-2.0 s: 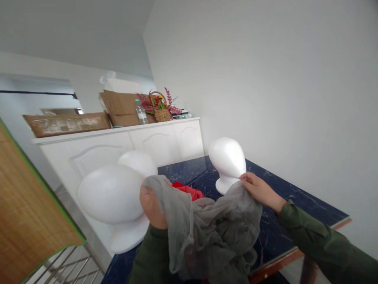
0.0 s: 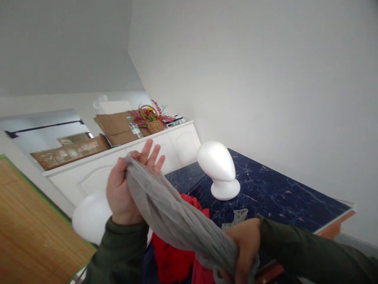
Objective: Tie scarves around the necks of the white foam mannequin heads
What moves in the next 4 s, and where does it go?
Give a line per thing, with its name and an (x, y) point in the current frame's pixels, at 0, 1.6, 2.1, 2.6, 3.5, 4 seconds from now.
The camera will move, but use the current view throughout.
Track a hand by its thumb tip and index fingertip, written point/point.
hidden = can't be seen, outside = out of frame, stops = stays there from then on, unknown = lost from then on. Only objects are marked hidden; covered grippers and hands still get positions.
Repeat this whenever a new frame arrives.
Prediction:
gray scarf: (180, 221) (225, 195) (223, 201) (223, 197) (221, 197) (219, 199)
right hand: outside (244, 183)/(246, 184) (225, 196)/(218, 195) (218, 208)/(220, 196) (225, 201)/(228, 204) (235, 193)/(235, 192)

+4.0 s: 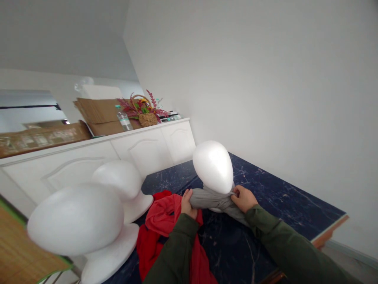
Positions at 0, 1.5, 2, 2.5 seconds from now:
gray scarf: (216, 201) (228, 177) (231, 166) (231, 167)
white foam mannequin head: (213, 170) (227, 150) (230, 146) (232, 146)
left hand: (192, 190)/(190, 190) (203, 192)/(201, 188) (210, 198)/(209, 192) (208, 197)/(207, 192)
right hand: (233, 195)/(233, 194) (236, 174)/(234, 176) (236, 164)/(236, 163) (238, 167)/(241, 163)

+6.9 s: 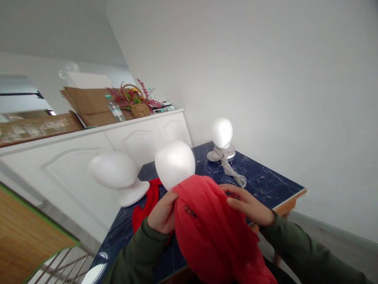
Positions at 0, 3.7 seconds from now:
coral pink scarf: (213, 229) (186, 206)
left hand: (186, 185)/(197, 184) (186, 207)/(189, 206)
right hand: (227, 202)/(217, 191) (185, 206)/(186, 203)

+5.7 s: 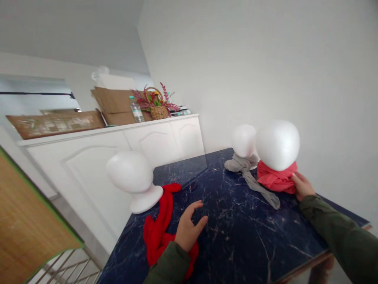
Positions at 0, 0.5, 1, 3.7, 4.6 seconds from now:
red scarf: (159, 227) (171, 234) (189, 237) (245, 276) (217, 240)
white foam mannequin head: (133, 177) (133, 177) (133, 177) (205, 188) (201, 188)
left hand: (204, 217)/(202, 206) (170, 218)/(163, 213) (189, 223)/(197, 211) (209, 230)/(188, 217) outside/(121, 271)

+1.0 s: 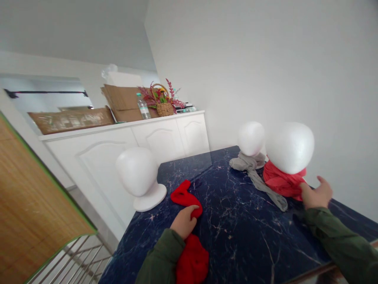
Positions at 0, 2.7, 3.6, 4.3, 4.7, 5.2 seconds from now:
red scarf: (192, 233) (247, 275) (219, 239) (220, 256) (210, 279) (192, 223)
white foam mannequin head: (139, 175) (208, 186) (204, 186) stops
left hand: (193, 218)/(200, 207) (211, 227)/(191, 213) outside/(127, 259) (159, 223)/(167, 219) (188, 217)/(193, 214) (44, 170)/(58, 163)
right hand: (302, 182)/(319, 176) outside (257, 224)/(230, 219) (237, 238)/(238, 252) (231, 260)/(213, 243) outside/(274, 277)

